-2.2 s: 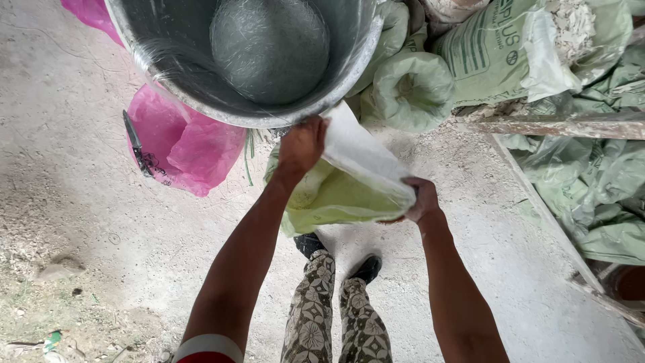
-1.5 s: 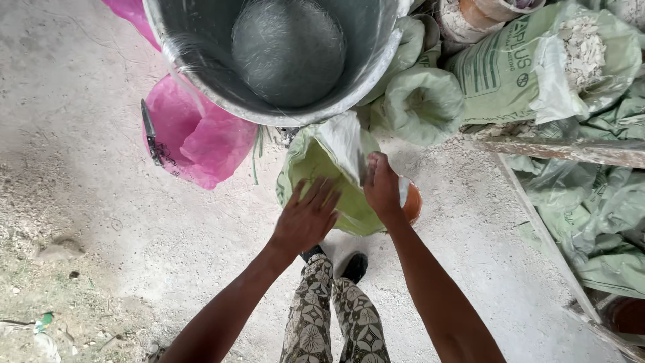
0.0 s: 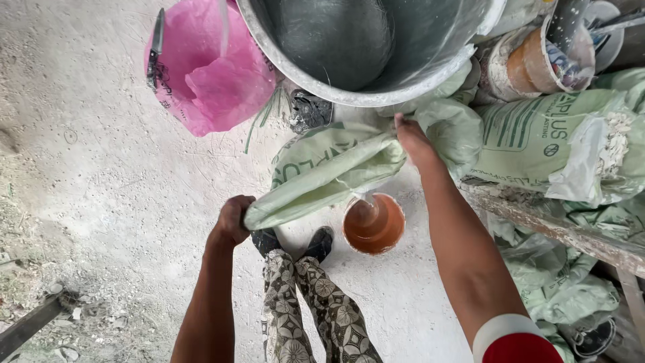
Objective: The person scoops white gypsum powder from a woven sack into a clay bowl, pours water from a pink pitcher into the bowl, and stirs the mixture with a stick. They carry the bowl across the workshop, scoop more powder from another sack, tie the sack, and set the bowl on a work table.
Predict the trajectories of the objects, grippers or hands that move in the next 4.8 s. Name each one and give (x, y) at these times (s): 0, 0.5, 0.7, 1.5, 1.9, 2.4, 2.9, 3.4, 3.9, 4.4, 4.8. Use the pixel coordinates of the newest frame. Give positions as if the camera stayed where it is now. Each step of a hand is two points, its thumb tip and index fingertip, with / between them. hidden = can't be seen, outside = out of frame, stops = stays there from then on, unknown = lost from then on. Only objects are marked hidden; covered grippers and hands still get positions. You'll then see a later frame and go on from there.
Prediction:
large green sack of gypsum powder: (324, 173) (334, 174) (333, 175) (333, 177) (336, 172) (329, 168) (329, 173) (333, 177) (344, 182) (332, 182) (329, 184)
left hand: (253, 185)/(262, 191) (293, 167)/(290, 178) (244, 127)/(254, 139) (269, 209)/(280, 209) (321, 178)/(309, 172) (256, 130)/(246, 135) (266, 190)/(280, 195) (307, 163)/(293, 153) (310, 148)/(298, 156) (315, 146)/(312, 144) (308, 142)/(305, 141)
right hand: (390, 103)/(387, 123) (374, 168)/(367, 169) (404, 181)/(393, 179) (398, 113)/(394, 124) (373, 179)/(371, 188) (402, 190)/(402, 185) (390, 129)/(390, 133) (329, 209)/(336, 207) (328, 155)/(336, 153) (328, 173)/(334, 172) (313, 170)/(317, 168)

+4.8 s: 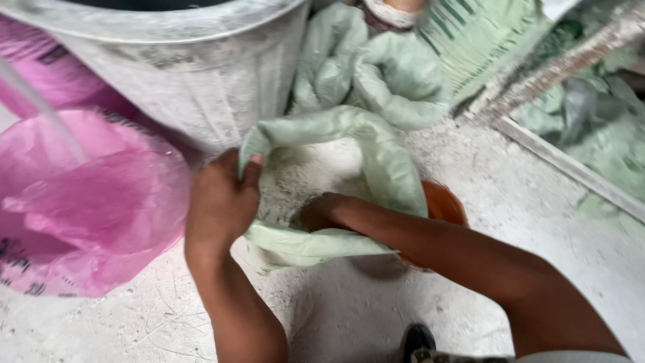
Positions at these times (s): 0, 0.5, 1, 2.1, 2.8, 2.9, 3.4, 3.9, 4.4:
left hand: (259, 161)/(255, 169) (262, 128)/(230, 104) (263, 164)/(279, 130) (275, 145)/(274, 109) (366, 158)/(365, 127) (372, 169)/(369, 138) (353, 187)/(341, 152) (304, 153)/(293, 126) (306, 148)/(304, 129)
right hand: (305, 224)/(308, 221) (390, 154)/(371, 144) (301, 184)/(309, 157) (298, 194)/(289, 179) (410, 223)/(403, 208) (411, 225)/(405, 210) (424, 200)/(415, 186) (406, 145)/(431, 149) (297, 165)/(303, 150)

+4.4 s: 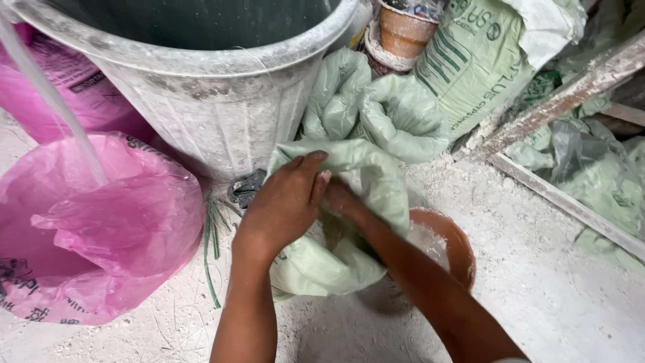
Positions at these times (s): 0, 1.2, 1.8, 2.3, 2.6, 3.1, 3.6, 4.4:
left hand: (324, 174)/(321, 157) (330, 177)/(317, 157) (372, 185)/(350, 166) (335, 171)/(323, 144) (323, 170)/(312, 146) (325, 173)/(317, 145) (324, 175)/(310, 147) (372, 207)/(359, 174)
right hand: (304, 194)/(310, 180) (367, 204)/(363, 189) (419, 247)/(420, 245) (380, 216)/(380, 197) (288, 201)/(285, 180) (314, 258)/(307, 247) (315, 213)/(314, 190) (416, 246)/(417, 231)

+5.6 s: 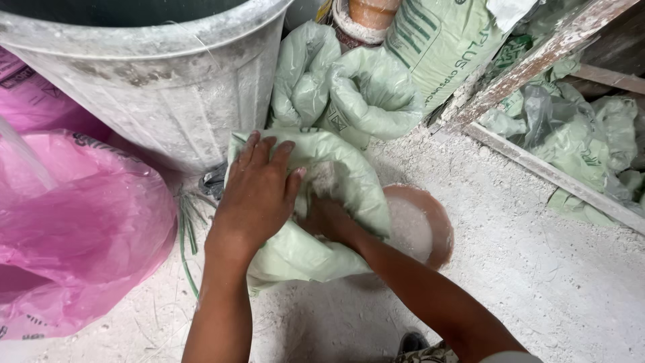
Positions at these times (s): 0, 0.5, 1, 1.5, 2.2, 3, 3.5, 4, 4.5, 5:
large green sack of gypsum powder: (312, 207) (312, 207) (312, 207) (312, 207) (312, 207) (312, 207) (312, 207) (312, 207) (312, 207) (298, 196)
left hand: (299, 172)/(287, 143) (303, 167)/(293, 137) (325, 161)/(314, 130) (325, 167)/(312, 135) (292, 162)/(282, 136) (289, 157)/(278, 130) (326, 157)/(315, 127) (337, 157)/(324, 127) (310, 155)/(297, 127) (260, 152)/(247, 127)
right hand: (301, 218)/(312, 199) (283, 223)/(284, 216) (361, 182)/(344, 175) (404, 214)/(400, 208) (269, 197)/(274, 164) (284, 203)/(269, 207) (414, 198)/(400, 195) (411, 224)/(407, 217) (359, 191)/(354, 174) (327, 137)/(344, 109)

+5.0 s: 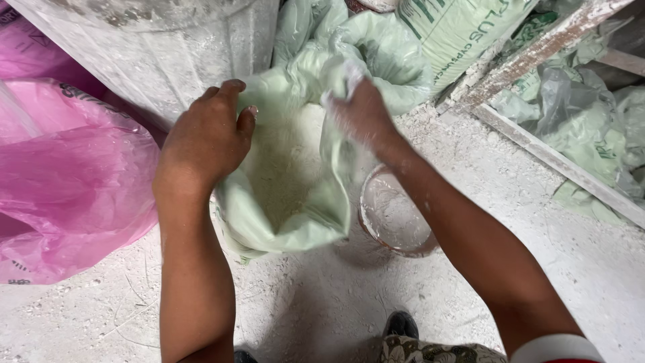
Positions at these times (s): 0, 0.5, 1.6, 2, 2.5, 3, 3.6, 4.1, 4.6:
large green sack of gypsum powder: (287, 161) (299, 161) (298, 167) (297, 168) (305, 174) (305, 171) (303, 171) (293, 156) (293, 156)
left hand: (250, 112)/(238, 85) (239, 106)/(223, 100) (253, 109)/(235, 87) (254, 110)/(236, 89) (265, 109)/(248, 105) (263, 107)/(257, 104) (265, 105)/(252, 92) (283, 106)/(253, 90) (363, 255)/(371, 215)
right hand: (325, 104)/(345, 77) (294, 185)/(297, 162) (403, 181)/(393, 190) (394, 218)/(396, 223) (305, 171)/(298, 162) (260, 233)/(266, 221) (335, 150)/(315, 162) (404, 191)/(397, 192) (400, 208)/(410, 212)

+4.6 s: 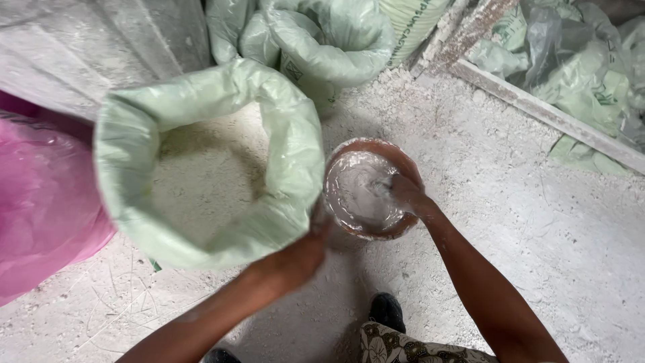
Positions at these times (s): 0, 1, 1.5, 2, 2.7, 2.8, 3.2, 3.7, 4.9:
orange clay bowl: (373, 189) (435, 312) outside outside outside outside outside outside outside
left hand: (324, 246)/(332, 202) (357, 324)/(343, 324) (640, 231)/(591, 229) outside outside outside outside outside outside/(453, 48)
right hand: (376, 186)/(388, 189) (495, 274)/(503, 287) outside unknown

